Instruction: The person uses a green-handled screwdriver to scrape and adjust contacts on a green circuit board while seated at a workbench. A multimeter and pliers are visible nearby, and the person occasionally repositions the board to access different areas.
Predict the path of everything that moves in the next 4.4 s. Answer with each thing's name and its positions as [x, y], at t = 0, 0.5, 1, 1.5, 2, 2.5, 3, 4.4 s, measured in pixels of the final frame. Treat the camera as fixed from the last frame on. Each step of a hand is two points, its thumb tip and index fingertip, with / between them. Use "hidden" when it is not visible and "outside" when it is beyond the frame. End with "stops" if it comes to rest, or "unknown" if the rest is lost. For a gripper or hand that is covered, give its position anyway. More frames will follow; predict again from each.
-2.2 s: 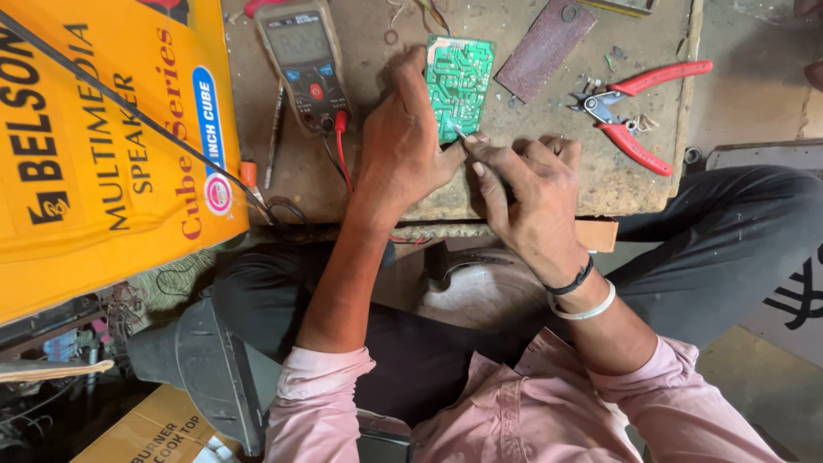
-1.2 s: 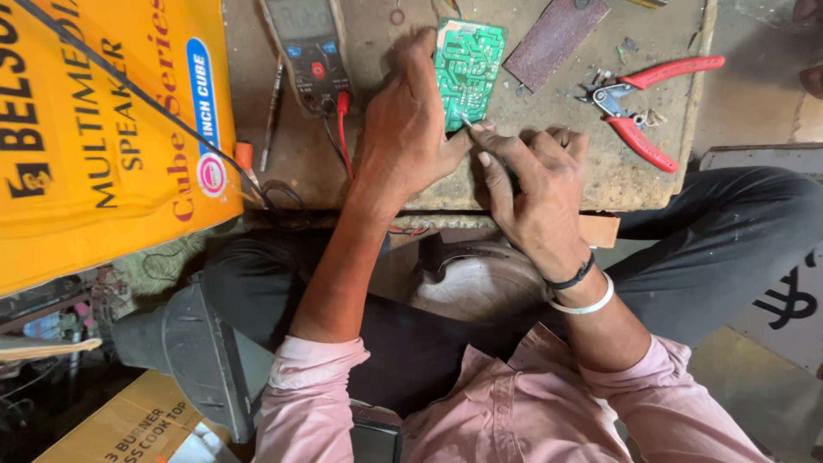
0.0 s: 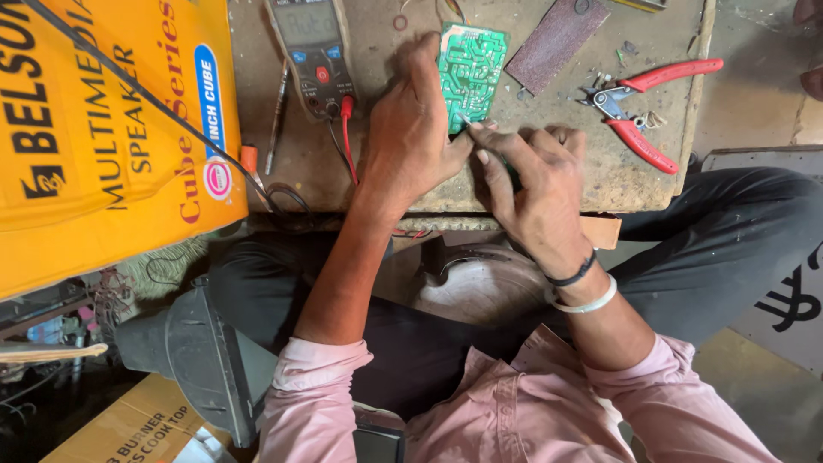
left hand: [481, 124]/[434, 31] [474, 126]/[434, 32] [471, 126]/[433, 36] [467, 128]/[430, 34] [463, 131]/[433, 35] [476, 121]/[433, 31] [498, 119]/[430, 29] [484, 117]/[431, 31]

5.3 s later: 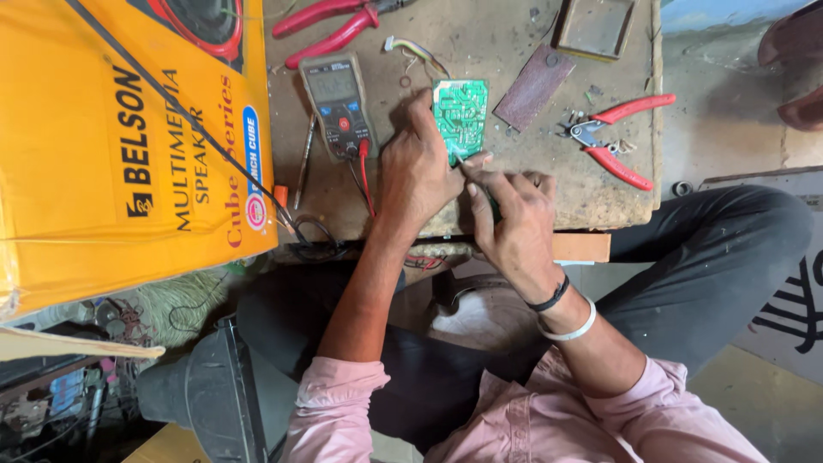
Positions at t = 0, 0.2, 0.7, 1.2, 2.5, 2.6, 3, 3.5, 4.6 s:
green-handled screwdriver: [487, 197] [486, 192] [486, 194] [486, 191] [497, 185] [498, 185] [502, 179] stops
left hand: [487, 153]/[426, 87] [486, 154]/[427, 89] [488, 153]/[424, 87] [484, 153]/[426, 88] [468, 156]/[429, 87] [470, 155]/[431, 87] [467, 157]/[432, 85] [480, 167]/[434, 85] [467, 165]/[435, 86]

